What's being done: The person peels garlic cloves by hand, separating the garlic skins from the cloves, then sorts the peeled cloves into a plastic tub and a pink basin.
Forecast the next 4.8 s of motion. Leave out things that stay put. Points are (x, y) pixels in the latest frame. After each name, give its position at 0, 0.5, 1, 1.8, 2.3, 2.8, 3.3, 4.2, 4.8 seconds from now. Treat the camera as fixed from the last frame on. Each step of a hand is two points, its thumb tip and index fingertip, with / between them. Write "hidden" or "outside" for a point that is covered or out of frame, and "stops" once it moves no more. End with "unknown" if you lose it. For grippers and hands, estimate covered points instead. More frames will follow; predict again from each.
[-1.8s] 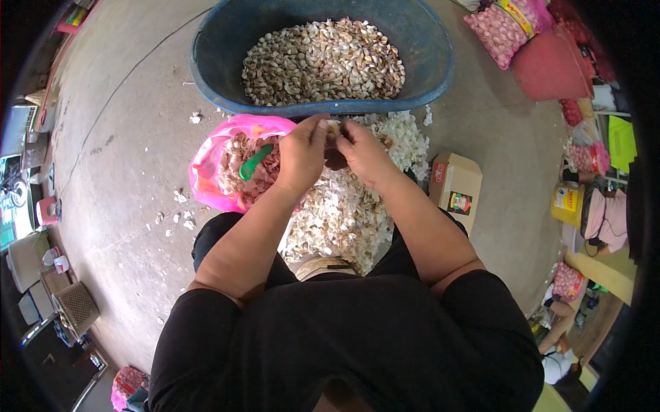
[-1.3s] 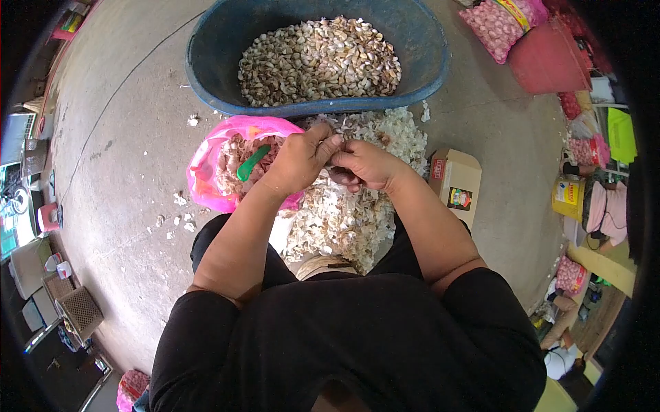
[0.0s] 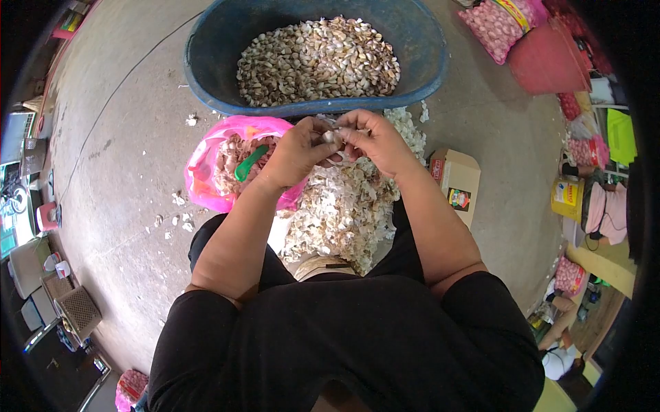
green utility knife: (250, 162) (250, 162) (250, 162) (248, 163) (323, 152) (329, 155) (331, 159) (352, 156) (348, 164)
small garlic piece: (330, 136) (329, 142) (329, 155) hidden hidden hidden hidden hidden hidden
garlic bulb: hidden hidden hidden hidden hidden (248, 175) (279, 158) (305, 150) (308, 160)
left hand: (337, 146)/(337, 136) (337, 152)/(331, 137) (334, 178)/(322, 144) (273, 233)/(271, 201) (266, 195)/(264, 192) (240, 163)/(247, 164) (265, 139)/(289, 145) (290, 127)/(308, 136) (303, 135)/(325, 150)
right hand: (342, 134)/(345, 133) (333, 145)/(342, 149) (333, 133)/(322, 142) (243, 168)/(240, 163) (323, 152)/(316, 146) (335, 169)/(327, 155) (346, 186)/(337, 163) (365, 181)/(359, 155) (363, 188)/(350, 162)

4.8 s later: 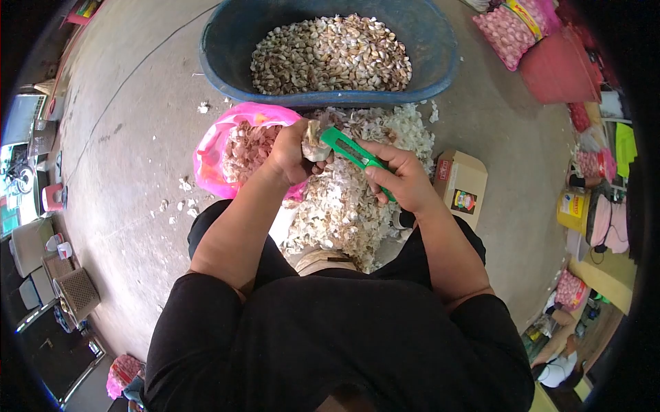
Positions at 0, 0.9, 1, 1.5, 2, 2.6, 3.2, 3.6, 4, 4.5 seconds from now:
green utility knife: (355, 154) (362, 156) (357, 155) (337, 151) (272, 137) stops
garlic bulb: (315, 143) (317, 137) (315, 136) (271, 116) (305, 141) (334, 137) (363, 143) (354, 134) (344, 149) (354, 143)
left hand: (311, 119)/(332, 135) (299, 113)/(315, 119) (294, 118)/(312, 121) (247, 102)/(270, 108) (302, 117)/(308, 132) (322, 107)/(345, 126) (351, 121)/(365, 140) (342, 124)/(357, 135) (341, 123)/(357, 136) (364, 148)/(362, 146)
right hand: (368, 172)/(356, 146) (367, 172)/(360, 142) (363, 175)/(357, 147) (338, 169)/(331, 156) (316, 161)/(317, 137) (364, 173)/(375, 165) (359, 138)/(368, 137) (362, 135)/(360, 132) (381, 123)/(365, 128) (371, 148)/(372, 150)

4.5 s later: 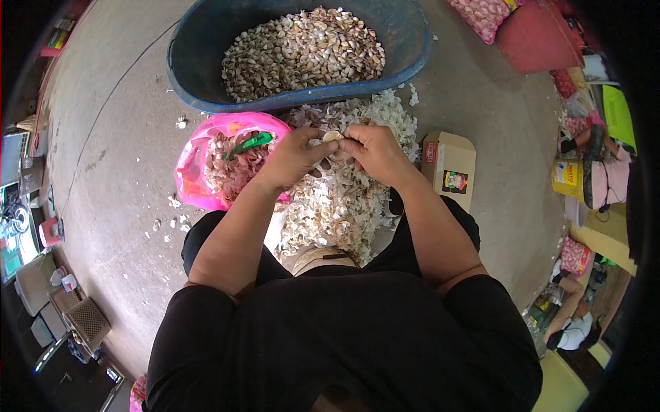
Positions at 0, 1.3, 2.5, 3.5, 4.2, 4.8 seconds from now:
garlic bulb: (326, 141) (320, 137) (320, 138) (310, 135) (331, 146) (322, 151)
left hand: (336, 146)/(335, 143) (328, 134)/(326, 131) (328, 139)/(326, 128) (310, 122)/(316, 123) (340, 150)/(338, 140) (328, 159)/(323, 139)
right hand: (344, 145)/(346, 146) (344, 126)/(344, 131) (341, 133)/(335, 126) (335, 149)/(335, 154) (348, 126)/(352, 131) (340, 153)/(342, 150)

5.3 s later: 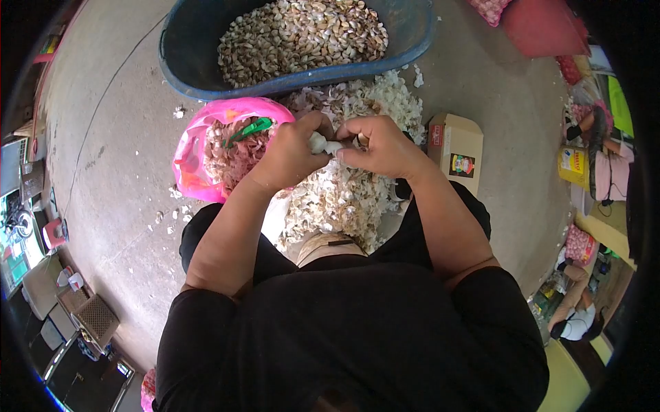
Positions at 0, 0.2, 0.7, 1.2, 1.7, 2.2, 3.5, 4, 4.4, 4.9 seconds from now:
garlic bulb: (322, 144) (322, 151) (313, 144) (313, 133) (312, 127) (322, 136) (318, 169) (268, 155) (261, 160) (262, 162)
left hand: (326, 155)/(326, 134) (327, 163)/(327, 135) (321, 158)/(323, 128) (322, 145)/(321, 129) (320, 132)/(321, 119) (333, 145)/(333, 120) (329, 179)/(325, 175) (272, 159)/(272, 147) (264, 165)/(269, 152) (267, 164)/(270, 154)
right hand: (346, 149)/(342, 144) (346, 155)/(345, 149) (339, 148)/(348, 141) (349, 120)/(354, 118) (339, 147)/(348, 138) (338, 148)/(344, 138) (351, 144)/(354, 139) (343, 53)/(343, 52) (309, 126)/(312, 125) (323, 110)/(333, 106)

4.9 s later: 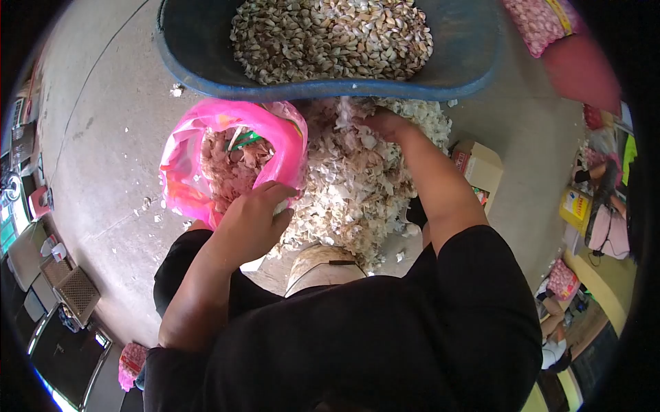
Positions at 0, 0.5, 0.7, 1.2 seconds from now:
right hand: (352, 122)/(362, 117) (381, 161)/(382, 150) (340, 139)/(343, 131) (333, 112)/(330, 111)

